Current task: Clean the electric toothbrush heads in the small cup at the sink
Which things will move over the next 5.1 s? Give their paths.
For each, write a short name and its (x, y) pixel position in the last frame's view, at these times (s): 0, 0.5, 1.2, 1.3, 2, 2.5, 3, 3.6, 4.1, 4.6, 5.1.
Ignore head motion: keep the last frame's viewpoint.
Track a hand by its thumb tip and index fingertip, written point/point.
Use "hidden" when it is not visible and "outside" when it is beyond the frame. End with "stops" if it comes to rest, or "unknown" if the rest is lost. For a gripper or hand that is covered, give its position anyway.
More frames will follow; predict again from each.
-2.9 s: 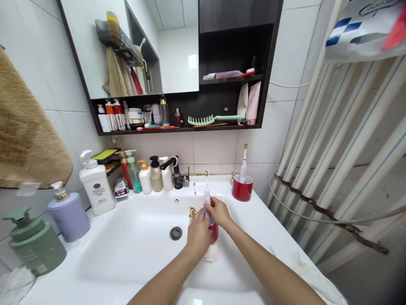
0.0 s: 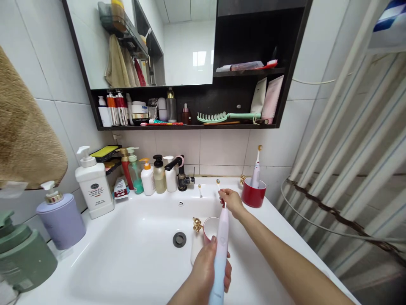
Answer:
pink and blue electric toothbrush: (221, 256) (216, 233) (229, 264) (233, 269) (230, 266) (229, 264) (229, 263) (226, 262) (227, 264) (225, 265) (221, 253)
toothbrush head with gray bristles: (219, 187) (203, 187) (206, 190) stops
toothbrush head with beige bristles: (200, 191) (200, 191) (240, 191) (243, 197) (240, 196) (237, 195) (235, 195) (232, 196) (230, 193) (230, 195) (221, 187)
left hand: (210, 233)/(227, 254) (206, 226)/(225, 249) (221, 245)/(238, 268) (224, 247)/(240, 273) (220, 243)/(239, 269) (218, 241)/(237, 268) (217, 240)/(237, 266) (219, 242)/(229, 260) (218, 239)/(231, 258) (221, 244)/(229, 260) (217, 237)/(225, 246)
right hand: (218, 190)/(218, 192) (203, 187)/(205, 190) (238, 198)/(237, 202) (240, 200)/(241, 205) (238, 201)/(238, 207) (235, 203)/(235, 211) (234, 203)/(232, 212) (227, 205)/(226, 215) (231, 204)/(224, 213) (227, 205)/(223, 215) (220, 211)/(214, 208)

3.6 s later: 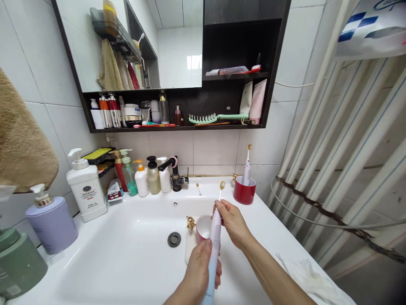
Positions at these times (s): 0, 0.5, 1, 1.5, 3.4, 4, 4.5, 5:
red cup with gold ornament: (204, 228) (204, 228) (204, 228) (204, 228) (221, 186) stops
pink and blue electric toothbrush: (213, 253) (213, 255) (212, 256) (208, 245) (220, 172) stops
toothbrush head with beige bristles: (221, 192) (220, 190) (219, 192) (211, 184) (217, 150) stops
left hand: (208, 236)/(218, 253) (208, 234)/(220, 252) (209, 238)/(218, 253) (206, 232)/(214, 240) (218, 182)/(216, 179) (225, 170)/(208, 148) (204, 160)/(227, 181) (208, 207)/(219, 232)
right hand: (216, 201)/(216, 210) (219, 199)/(213, 209) (215, 201)/(212, 211) (209, 207)/(204, 205) (218, 166)/(215, 163) (236, 172)/(248, 149) (262, 165)/(244, 182) (239, 184)/(238, 188)

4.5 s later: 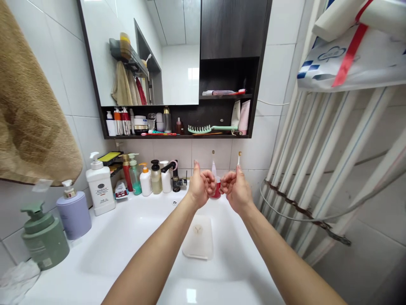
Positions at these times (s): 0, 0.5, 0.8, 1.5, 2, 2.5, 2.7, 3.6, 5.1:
red cup with gold ornament: (231, 190) (231, 190) (235, 191) (201, 229) (198, 228) (197, 215) stops
Hello Kitty electric toothbrush: (237, 176) (237, 176) (237, 177) (200, 208) (191, 203) (199, 241) (202, 243) (202, 243) (207, 239)
toothbrush head with gray bristles: (195, 189) (195, 189) (195, 189) (195, 189) (195, 189) (195, 189) (195, 189) (195, 189) (213, 196)
toothbrush head with yellow bristles: (240, 158) (240, 158) (239, 159) (196, 181) (185, 172) (199, 188) (207, 191) (211, 183) (192, 188)
left hand: (197, 163)/(213, 178) (201, 200)/(210, 219) (198, 220)/(203, 235) (200, 201)/(199, 198) (190, 195)/(190, 192) (198, 216)/(203, 218) (201, 218)/(209, 227) (198, 217)/(210, 232) (204, 222)/(217, 237)
right hand: (238, 167)/(226, 179) (227, 184)/(227, 187) (235, 191)/(236, 189) (204, 230)/(205, 229) (201, 233)/(200, 231) (203, 200)/(199, 200) (206, 199)/(203, 202) (208, 190)/(205, 192) (213, 197)/(212, 200)

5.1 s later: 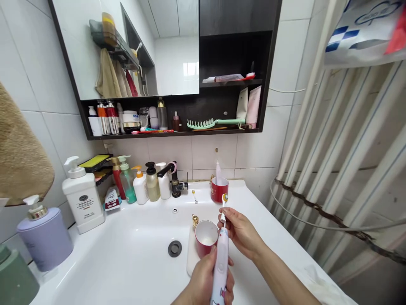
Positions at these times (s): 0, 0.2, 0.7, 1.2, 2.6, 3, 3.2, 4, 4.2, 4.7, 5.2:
red cup with gold ornament: (206, 238) (206, 238) (206, 238) (206, 238) (206, 238) (206, 238) (206, 238) (206, 238) (209, 243) (236, 234) (250, 197)
Hello Kitty electric toothbrush: (220, 267) (222, 267) (220, 267) (216, 265) (219, 262) (218, 263) (219, 265) (211, 242) (214, 209) (232, 207) (248, 177)
toothbrush head with gray bristles: (224, 208) (229, 205) (226, 203) (222, 205) (227, 200) (225, 201) (225, 201) (216, 189) (224, 175) (235, 174) (252, 154)
left hand: (214, 243)/(232, 264) (214, 243)/(232, 263) (213, 243)/(231, 259) (210, 240)/(228, 254) (215, 244)/(223, 260) (215, 245)/(224, 259) (215, 244)/(225, 258) (205, 235)/(212, 240) (209, 249)/(205, 233) (230, 234)/(235, 231) (248, 196)/(250, 194)
right hand: (223, 208)/(222, 212) (226, 207)/(226, 211) (225, 207)/(226, 214) (221, 211)/(221, 222) (223, 209)/(219, 219) (222, 209)/(219, 220) (222, 209)/(219, 220) (212, 218)/(209, 212) (214, 203)/(211, 196) (229, 198)/(225, 195) (246, 173)/(243, 175)

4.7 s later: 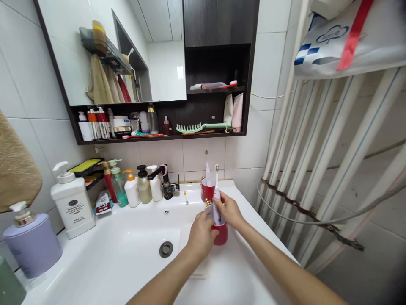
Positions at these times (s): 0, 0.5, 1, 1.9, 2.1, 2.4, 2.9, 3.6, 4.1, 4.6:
red cup with gold ornament: (208, 190) (208, 190) (214, 190) (204, 248) (200, 245) (196, 237) stops
red cup with gold ornament: (219, 231) (235, 197) (231, 193) stops
pink and blue electric toothbrush: (208, 175) (208, 175) (208, 175) (210, 215) (213, 229) (207, 251) (207, 253) (210, 256) (209, 255) (210, 262)
Hello Kitty electric toothbrush: (217, 207) (235, 177) (232, 175) stops
toothbrush head with gray bristles: (217, 175) (236, 157) (231, 157) stops
toothbrush head with beige bristles: (207, 157) (207, 157) (207, 157) (221, 176) (217, 179) (212, 192) (220, 196) (220, 197) (220, 198) (231, 197)
left hand: (215, 232)/(219, 228) (234, 196)/(236, 194) (215, 192)/(217, 185) (199, 257)/(203, 245) (197, 240)/(200, 234) (198, 235)/(215, 250) (200, 236)/(213, 256) (202, 237)/(216, 259) (201, 237)/(215, 259) (203, 238)/(213, 267)
right hand: (215, 198)/(211, 195) (233, 174)/(231, 175) (231, 172)/(232, 169) (212, 201)/(211, 194) (213, 205)/(210, 200) (213, 208)/(206, 206) (216, 206)/(213, 210) (218, 206)/(215, 210) (217, 207)/(215, 211) (227, 200)/(225, 205)

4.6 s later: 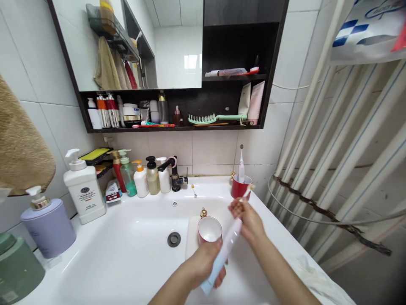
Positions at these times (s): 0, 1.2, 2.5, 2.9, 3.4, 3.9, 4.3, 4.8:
red cup with gold ornament: (209, 232) (209, 232) (209, 232) (209, 232) (209, 232) (215, 233) (224, 188) (224, 186)
pink and blue electric toothbrush: (222, 255) (213, 229) (219, 245) (218, 244) (215, 210) (214, 211) (223, 168) (221, 165)
toothbrush head with beige bristles: (247, 192) hidden (207, 187) (207, 187) (207, 187) (207, 187) hidden hidden
toothbrush head with yellow bristles: (194, 191) (202, 187) (230, 188) (229, 188) (236, 168) (214, 181) (223, 150) (220, 150)
left hand: (217, 231)/(229, 261) (201, 216)/(219, 236) (209, 226)/(226, 248) (211, 226)/(224, 246) (202, 219)/(206, 223) (211, 235)/(217, 232) (223, 189)/(226, 187) (222, 185)/(225, 178)
right hand: (242, 195)/(241, 200) (198, 187)/(199, 191) (226, 195)/(224, 203) (224, 195)/(223, 205) (216, 199)/(216, 201) (212, 204)/(211, 207) (221, 170)/(221, 170) (221, 169)/(221, 166)

